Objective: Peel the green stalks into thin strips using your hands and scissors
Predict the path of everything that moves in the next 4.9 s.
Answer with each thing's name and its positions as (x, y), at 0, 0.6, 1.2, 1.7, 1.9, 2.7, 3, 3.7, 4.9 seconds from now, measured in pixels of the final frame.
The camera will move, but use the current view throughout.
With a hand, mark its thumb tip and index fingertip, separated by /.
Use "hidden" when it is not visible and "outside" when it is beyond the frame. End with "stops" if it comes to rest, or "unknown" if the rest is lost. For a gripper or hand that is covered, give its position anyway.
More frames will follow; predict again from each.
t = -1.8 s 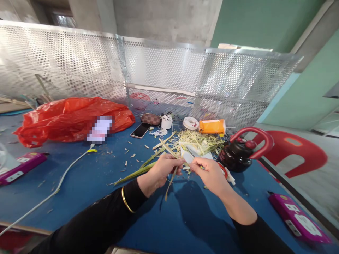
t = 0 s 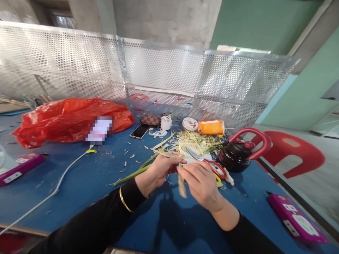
pale green leaf strip piece: (180, 164) (185, 169) (189, 171) (182, 164) (183, 163) (185, 165) (185, 168) (184, 163) (185, 164)
left hand: (185, 159)/(182, 157) (192, 166)/(191, 170) (194, 171)/(190, 173) (185, 158)/(185, 163) (189, 163)/(185, 165) (190, 165)/(188, 167) (191, 168)/(189, 173) (188, 164)/(186, 164) (187, 163)/(188, 164)
right hand: (189, 173)/(179, 168) (189, 162)/(193, 169) (189, 162)/(196, 171) (189, 162)/(191, 171) (188, 166)/(190, 173) (190, 160)/(190, 167) (189, 163)/(190, 166) (187, 164)/(187, 168) (192, 160)/(187, 162)

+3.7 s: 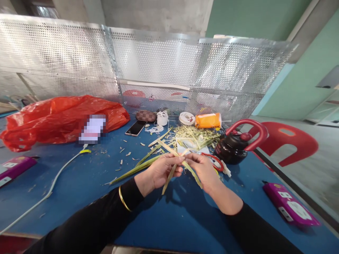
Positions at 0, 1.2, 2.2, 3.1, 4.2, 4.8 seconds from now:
pale green leaf strip piece: (180, 159) (181, 159) (182, 164) (183, 176) (171, 157) (179, 162)
left hand: (184, 159)/(182, 159) (183, 159)/(184, 159) (184, 162)/(187, 167) (188, 177)/(188, 184) (177, 153)/(178, 154) (183, 156)/(183, 161)
right hand: (183, 159)/(183, 163) (188, 155)/(183, 157) (196, 148)/(195, 146) (181, 164)/(180, 170) (178, 171)/(173, 171) (186, 160)/(185, 161)

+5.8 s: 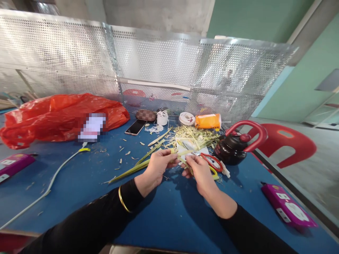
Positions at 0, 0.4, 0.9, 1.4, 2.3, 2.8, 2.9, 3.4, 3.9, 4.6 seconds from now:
pale green leaf strip piece: (181, 158) (180, 159) (183, 161) (182, 158) (184, 162) (184, 161) (184, 161) (184, 163) (185, 168) (194, 180)
left hand: (179, 156)/(178, 154) (181, 160)/(180, 159) (185, 164)/(187, 166) (184, 161)/(182, 158) (185, 162)/(179, 159) (185, 161)/(178, 160) (185, 161)/(178, 159) (186, 164)/(180, 162) (186, 170)/(184, 170) (199, 188)/(194, 187)
right hand: (185, 155)/(186, 161) (183, 162)/(177, 158) (186, 157)/(189, 162) (186, 156)/(188, 159) (192, 153)/(190, 156) (188, 158)/(190, 163) (188, 159)/(191, 165) (186, 159)/(188, 166) (184, 160)/(186, 165) (194, 151)/(196, 157)

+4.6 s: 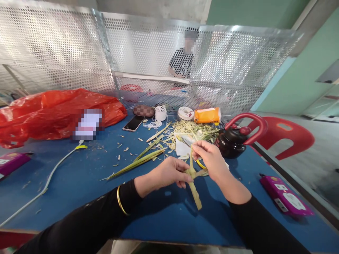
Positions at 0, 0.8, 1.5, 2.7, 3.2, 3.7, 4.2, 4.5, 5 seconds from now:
pale green leaf strip piece: (192, 174) (189, 172) (188, 162) (178, 151) (176, 148) (178, 149) (176, 148) (177, 150) (182, 153)
left hand: (198, 182)/(193, 181) (195, 168)/(191, 173) (191, 156)/(188, 164) (185, 149)/(183, 155) (183, 150)/(182, 148) (186, 154)/(183, 154) (183, 150)/(179, 149) (186, 152)/(184, 155) (185, 155)/(178, 156)
right hand: (193, 145)/(195, 151) (187, 148)/(187, 152) (200, 140)/(197, 146) (176, 158)/(177, 166) (179, 161)/(185, 171) (178, 159)/(176, 166) (179, 156)/(181, 166) (186, 151)/(186, 155) (192, 148)/(193, 155)

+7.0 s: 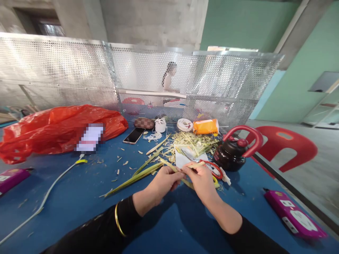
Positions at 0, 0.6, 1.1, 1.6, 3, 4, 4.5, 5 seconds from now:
pale green leaf strip piece: (181, 174) (182, 179) (191, 191) (189, 185) (189, 193) (179, 170) (183, 176) (185, 177)
left hand: (186, 174)/(184, 181) (190, 180)/(183, 188) (192, 189)/(187, 193) (191, 177)/(189, 185) (193, 187)/(189, 196) (181, 163)/(177, 171) (187, 171)/(184, 177) (186, 170)/(187, 179)
right hand: (182, 167)/(182, 173) (183, 167)/(183, 175) (178, 174)/(180, 176) (183, 168)/(188, 176) (181, 171)/(184, 178) (182, 173)/(190, 184) (185, 166)/(188, 172) (193, 159)/(194, 154)

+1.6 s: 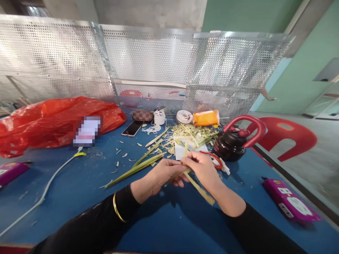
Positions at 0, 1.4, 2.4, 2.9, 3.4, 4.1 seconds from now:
pale green leaf strip piece: (188, 175) (188, 183) (178, 161) (182, 167) (184, 167) (184, 172)
left hand: (190, 167)/(188, 175) (192, 177)/(188, 186) (180, 155)/(176, 162) (185, 162)/(182, 168) (185, 161)/(186, 170) (191, 173)/(184, 182)
right hand: (182, 159)/(187, 166) (180, 162)/(182, 168) (181, 164)/(189, 175) (184, 157)/(187, 163) (192, 151)/(193, 146) (183, 160)/(187, 167)

